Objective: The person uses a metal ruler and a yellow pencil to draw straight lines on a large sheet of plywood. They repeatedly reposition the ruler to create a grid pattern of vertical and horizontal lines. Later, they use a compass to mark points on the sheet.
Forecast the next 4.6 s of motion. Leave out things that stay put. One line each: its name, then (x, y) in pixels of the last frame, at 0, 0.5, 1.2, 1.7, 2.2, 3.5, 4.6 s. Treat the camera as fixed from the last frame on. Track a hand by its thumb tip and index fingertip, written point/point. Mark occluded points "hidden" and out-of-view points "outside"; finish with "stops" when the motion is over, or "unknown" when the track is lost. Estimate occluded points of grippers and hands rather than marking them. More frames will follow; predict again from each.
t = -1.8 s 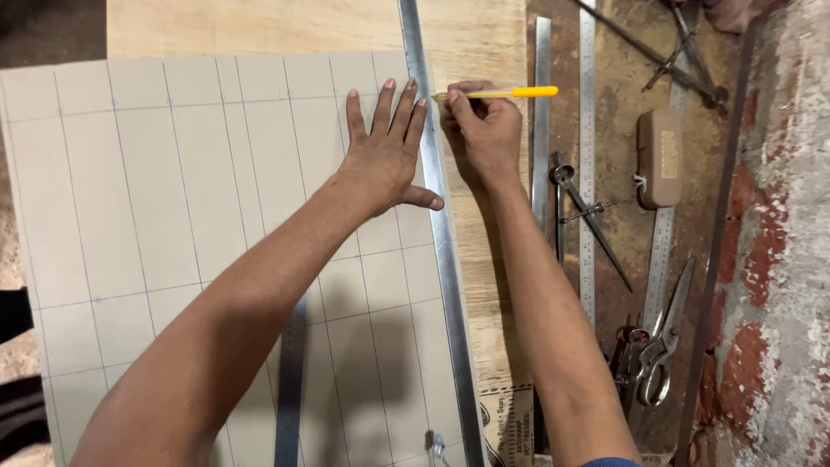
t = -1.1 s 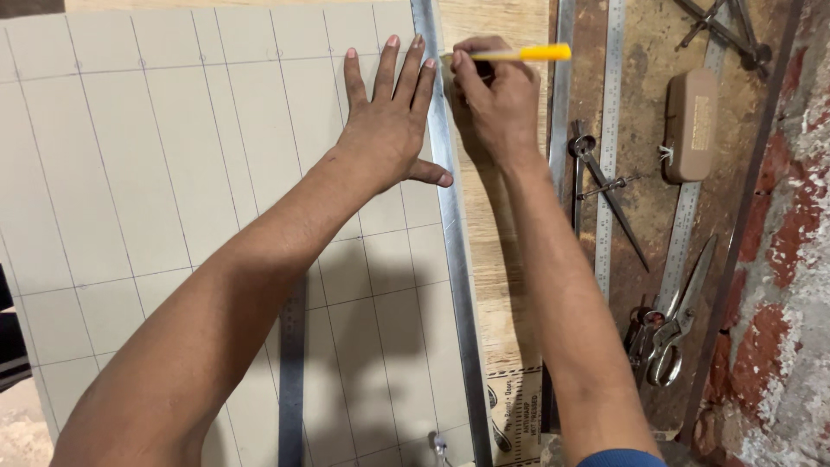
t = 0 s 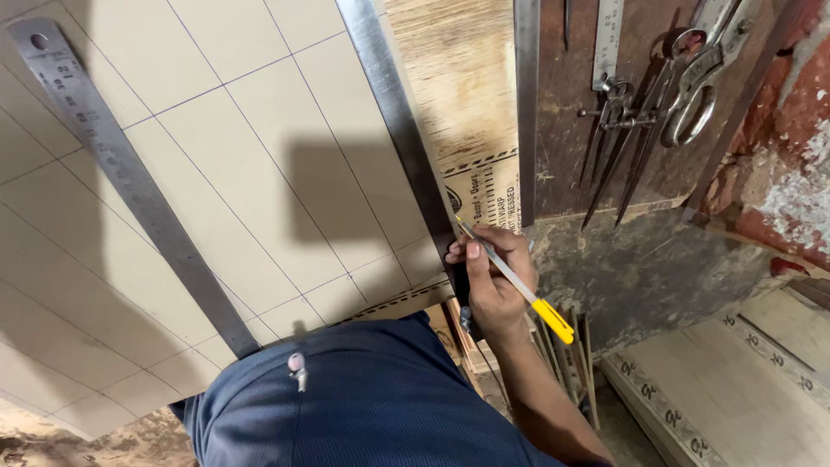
yellow-capped pen: (516, 282) (519, 305) (593, 86) outside outside outside (464, 303)
long metal ruler: (384, 78) (415, 107) (408, 36) outside outside outside (428, 110)
right hand: (471, 248)/(477, 233) (478, 264)/(483, 253) (503, 82)/(502, 81) outside outside outside (450, 325)/(463, 301)

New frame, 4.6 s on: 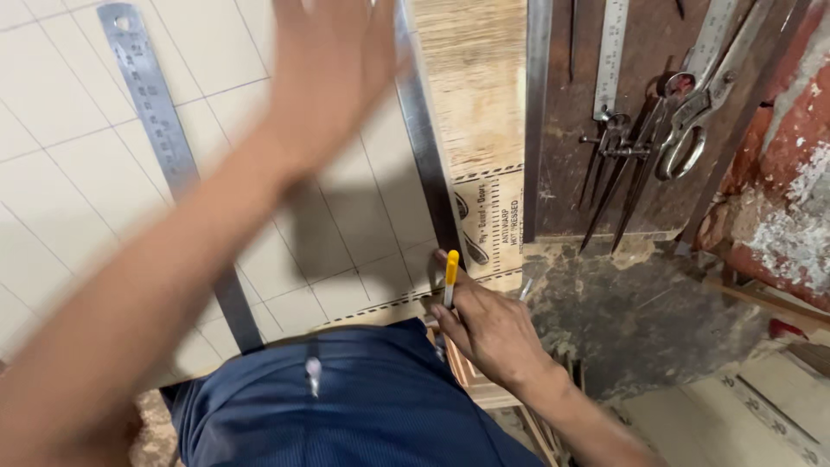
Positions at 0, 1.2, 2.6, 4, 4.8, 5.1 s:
yellow-capped pen: (449, 288) (481, 44) (513, 265) (481, 331) (515, 281) (509, 284)
long metal ruler: (410, 84) (382, 12) (408, 84) (373, 53) (401, 106) (397, 93)
large grid-lined sheet: (182, 84) (182, 84) (182, 84) hidden (156, 108) (156, 108)
right hand: (434, 309)/(448, 286) (419, 51)/(422, 37) (469, 243)/(470, 229) (466, 292)/(475, 270) (465, 245)/(471, 236) (465, 246)/(468, 240)

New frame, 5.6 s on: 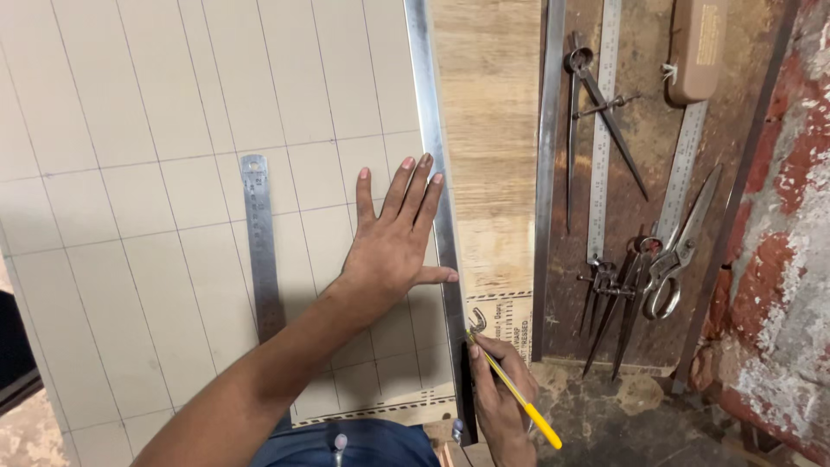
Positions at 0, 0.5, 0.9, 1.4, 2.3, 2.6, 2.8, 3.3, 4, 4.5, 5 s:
yellow-capped pen: (515, 390) (516, 392) (514, 397) (519, 232) outside (500, 453) (519, 410) (515, 349) outside (481, 417) (478, 423)
long metal ruler: (429, 123) (427, 125) (430, 130) (427, 149) (441, 205) (458, 181) (439, 104) outside (354, 204) (354, 259) (361, 259)
large grid-lined sheet: (220, 175) (220, 175) (220, 175) (220, 175) (220, 175) (220, 175) (222, 130) (321, 206) stops
short steel ruler: (265, 279) (265, 279) (265, 279) (265, 279) (265, 279) (265, 279) (265, 279) (265, 279) (238, 293) (210, 336) (210, 336)
left hand: (458, 283)/(431, 177) (457, 284)/(429, 176) (454, 287)/(429, 174) (446, 281)/(428, 165) (349, 393)/(319, 287) (72, 383)/outside (40, 281)/outside (220, 225)/(150, 152) (347, 275)/(312, 203) (376, 304)/(329, 196) (383, 302)/(339, 195)
right hand: (476, 348)/(480, 338) (476, 348)/(481, 337) (473, 349)/(478, 340) (474, 219)/(477, 205) (483, 448)/(484, 430) (468, 422)/(498, 385) (491, 376)/(520, 337) (488, 310)/(515, 286) (477, 444)/(490, 391) (433, 381)/(439, 371) (431, 379)/(438, 373)

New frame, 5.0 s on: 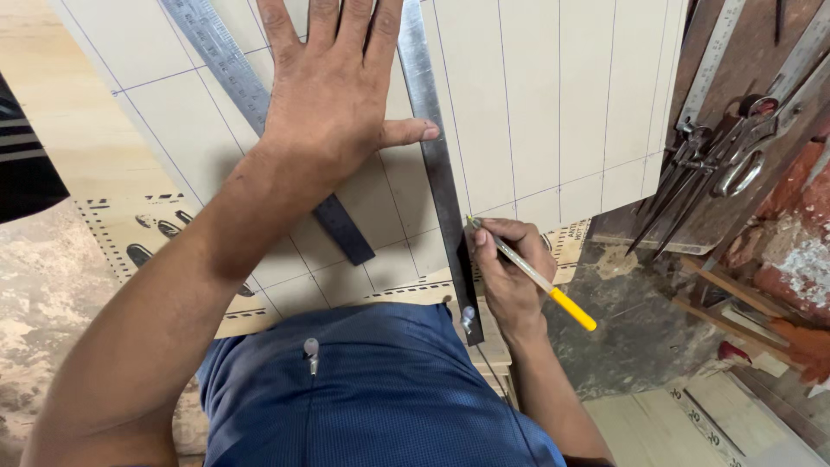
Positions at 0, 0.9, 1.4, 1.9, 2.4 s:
yellow-capped pen: (532, 272) (519, 284) (518, 280) outside outside
long metal ruler: (419, 71) outside outside outside outside
left hand: (435, 138)/outside outside outside outside outside
right hand: (481, 231)/(488, 224) (494, 255)/(494, 253) (497, 257)/(499, 255) outside outside

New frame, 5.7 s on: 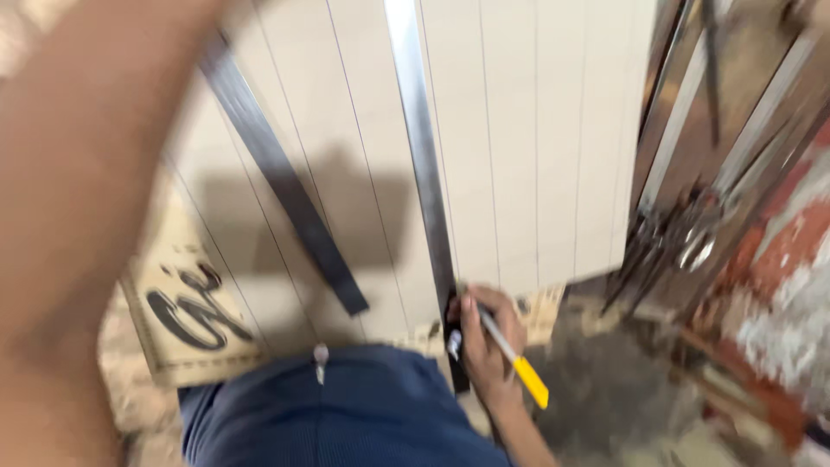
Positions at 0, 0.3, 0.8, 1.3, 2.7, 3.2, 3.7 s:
yellow-capped pen: (506, 348) (510, 342) (593, 110) outside (509, 322) (511, 327) (516, 311)
long metal ruler: (407, 65) (411, 37) (411, 22) (415, 38) (423, 86) (431, 111) (411, 35)
right hand: (469, 301)/(472, 291) (473, 303)/(475, 293) (496, 96)/(504, 90) outside (475, 281)/(484, 264) (477, 285)/(481, 274) (477, 268)/(480, 259)

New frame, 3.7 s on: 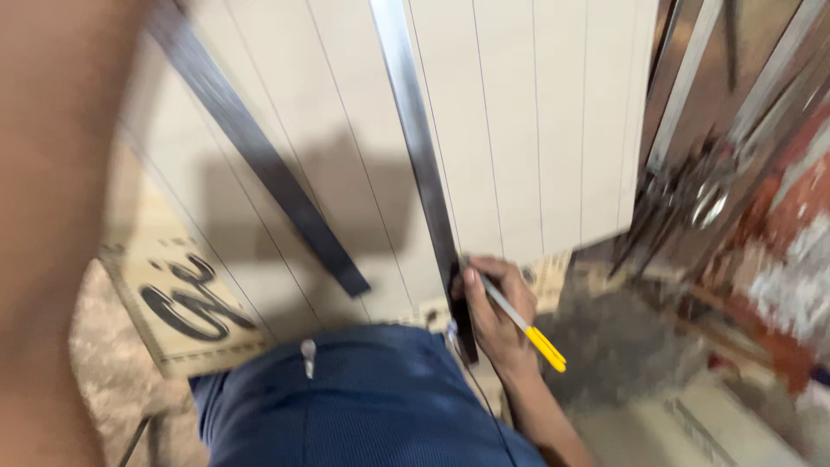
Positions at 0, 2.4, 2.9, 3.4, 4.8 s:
yellow-capped pen: (515, 317) outside (564, 26) (457, 292) (503, 130)
long metal ruler: (398, 58) (415, 59) (409, 62) (418, 91) (405, 94)
right hand: (474, 276)/(476, 268) outside (490, 71)/(479, 84) (444, 322)/(460, 293) (447, 126)/(448, 112)

